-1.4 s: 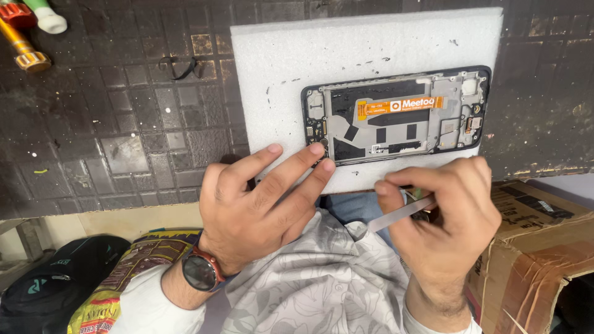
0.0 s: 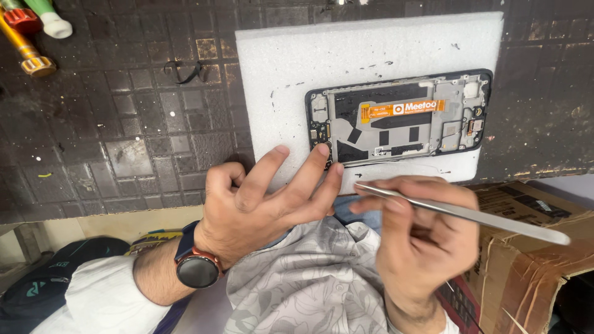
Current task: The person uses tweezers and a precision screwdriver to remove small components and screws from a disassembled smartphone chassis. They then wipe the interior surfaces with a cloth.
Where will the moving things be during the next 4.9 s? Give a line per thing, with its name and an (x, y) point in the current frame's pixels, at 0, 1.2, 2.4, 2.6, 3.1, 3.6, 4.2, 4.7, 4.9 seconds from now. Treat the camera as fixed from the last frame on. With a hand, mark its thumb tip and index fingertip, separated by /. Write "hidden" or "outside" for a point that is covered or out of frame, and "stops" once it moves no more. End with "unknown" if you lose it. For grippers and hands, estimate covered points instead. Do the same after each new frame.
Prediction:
metal tweezers: (462, 213) (445, 203) (437, 202) (434, 203) (433, 207) (442, 205) (443, 209) (457, 209) (443, 219)
left hand: (334, 204)/(336, 166) (319, 190)/(336, 167) (331, 201)/(327, 157) (331, 204)/(327, 158) (330, 205)/(326, 164) (329, 192)/(335, 167) (328, 187)/(336, 166) (327, 187)/(334, 168) (322, 189)/(333, 169)
right hand: (403, 193)/(416, 184) (376, 174)/(386, 168) (365, 173)/(376, 168) (363, 176)/(374, 170) (362, 175)/(374, 169) (373, 172)/(383, 169) (375, 175)/(388, 170) (390, 183)/(401, 174) (384, 182)/(400, 178)

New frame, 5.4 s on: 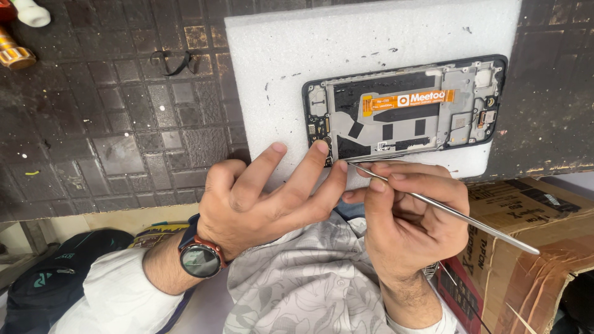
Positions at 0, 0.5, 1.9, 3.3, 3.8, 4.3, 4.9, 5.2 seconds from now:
metal tweezers: (446, 209) (447, 217) (480, 221) (540, 200) (543, 204) (493, 204) (495, 201) (497, 198)
left hand: (326, 187)/(333, 166) (325, 183)/(334, 162) (337, 204)/(347, 160) (339, 207)/(349, 163) (341, 201)/(352, 165) (346, 210)/(350, 164) (337, 201)/(351, 164) (347, 206)/(352, 162)
right hand: (382, 173)/(399, 174) (386, 172)/(404, 174) (411, 169)/(433, 174) (472, 157)/(502, 162) (484, 168)/(504, 170) (427, 171)/(433, 167) (421, 168)/(427, 167) (419, 166)/(426, 166)

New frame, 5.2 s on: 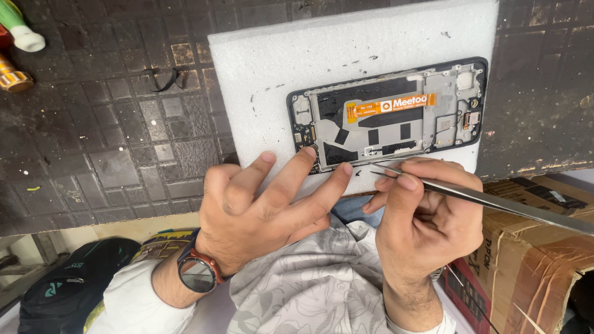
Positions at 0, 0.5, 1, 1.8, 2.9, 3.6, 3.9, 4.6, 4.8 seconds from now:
metal tweezers: (487, 199) (494, 198) (516, 203) (507, 196) (518, 197) (523, 193) (522, 194) (527, 197) (533, 187)
right hand: (409, 170)/(417, 170) (425, 168)/(428, 169) (452, 170)/(455, 167) (436, 167)/(438, 167) (445, 164)/(446, 166) (444, 160)/(445, 163) (444, 160)/(446, 166) (449, 160)/(454, 160) (459, 163)/(455, 161)

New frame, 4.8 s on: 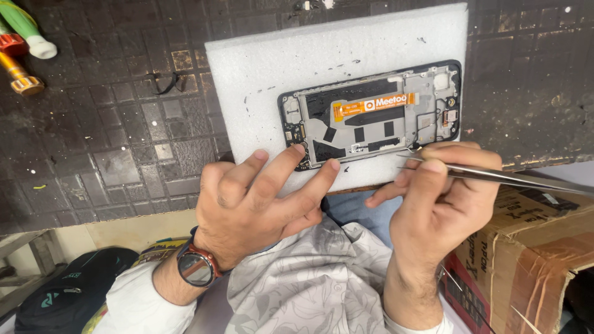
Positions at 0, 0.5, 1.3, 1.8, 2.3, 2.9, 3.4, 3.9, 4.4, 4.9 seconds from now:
metal tweezers: (506, 178) (515, 173) (514, 168) (514, 172) (555, 207) (442, 169) (439, 165) (436, 163) (552, 210) (480, 199)
left hand: (333, 208)/(331, 168) (330, 206)/(331, 169) (333, 209)/(330, 168) (333, 208)/(330, 167) (320, 196)/(330, 168) (376, 185)/(393, 161) (371, 184)/(394, 153) (369, 185)/(390, 161) (364, 181)/(380, 155) (367, 182)/(360, 147)
right hand: (440, 159)/(436, 158) (459, 156)/(460, 153) (455, 149)/(456, 152) (455, 152)/(458, 152) (501, 185)/(489, 179) (410, 146)/(426, 140) (416, 147)/(422, 137) (421, 150)/(427, 139) (504, 177)/(496, 171) (417, 179)/(436, 176)

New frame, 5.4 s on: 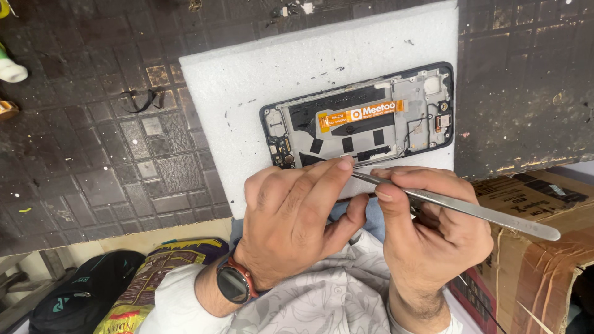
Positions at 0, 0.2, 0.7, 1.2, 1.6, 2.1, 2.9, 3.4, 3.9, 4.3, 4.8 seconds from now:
metal tweezers: (457, 204) (454, 203) (454, 205) (481, 192) (493, 184) (501, 184) (432, 190) (441, 166) (483, 148) (562, 166) (579, 181)
left hand: (361, 195)/(343, 162) (360, 195)/(341, 163) (361, 193)/(340, 171) (354, 193)/(358, 171) (354, 197)/(372, 170) (356, 192)/(383, 162) (359, 191)/(384, 166) (360, 189)/(386, 166) (360, 184)/(390, 162) (354, 192)/(394, 154) (355, 202)/(395, 161)
right hand: (384, 180)/(402, 180) (380, 179)/(399, 177) (381, 176)/(404, 173) (410, 166)/(428, 168) (436, 160)/(453, 162) (443, 155)/(459, 160) (398, 169)/(423, 145) (408, 160)/(421, 143) (439, 134)/(452, 126) (512, 166)/(504, 151) (533, 157)/(509, 152)

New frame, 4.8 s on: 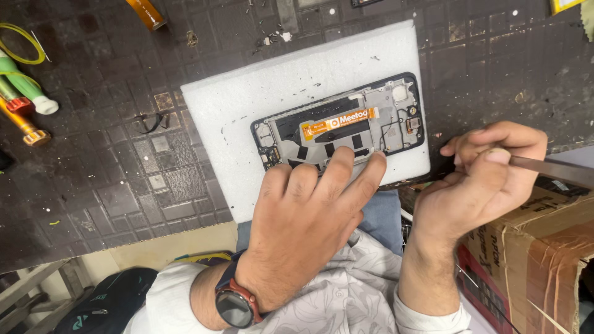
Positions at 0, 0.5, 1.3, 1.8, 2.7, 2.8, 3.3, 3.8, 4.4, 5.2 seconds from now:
metal tweezers: (538, 166) (558, 162) (485, 185) (482, 166) (559, 116) (554, 89) (510, 59) (500, 18) hidden hidden
left hand: (346, 199)/(375, 158) (352, 193)/(375, 160) (360, 190)/(372, 161) (358, 197)/(376, 161) (374, 219)/(373, 182) (361, 217)/(334, 179) (314, 203)/(278, 160) (308, 202)/(281, 164) (303, 208)/(286, 168) (302, 208)/(283, 168)
right hand: (498, 148)/(479, 146) (537, 152)/(532, 125) (421, 159)/(422, 162) (439, 153)/(438, 150) (508, 141)/(516, 122) (536, 111)/(540, 95) (508, 96)/(516, 82) (508, 72)/(537, 27) (424, 6)/outside outside

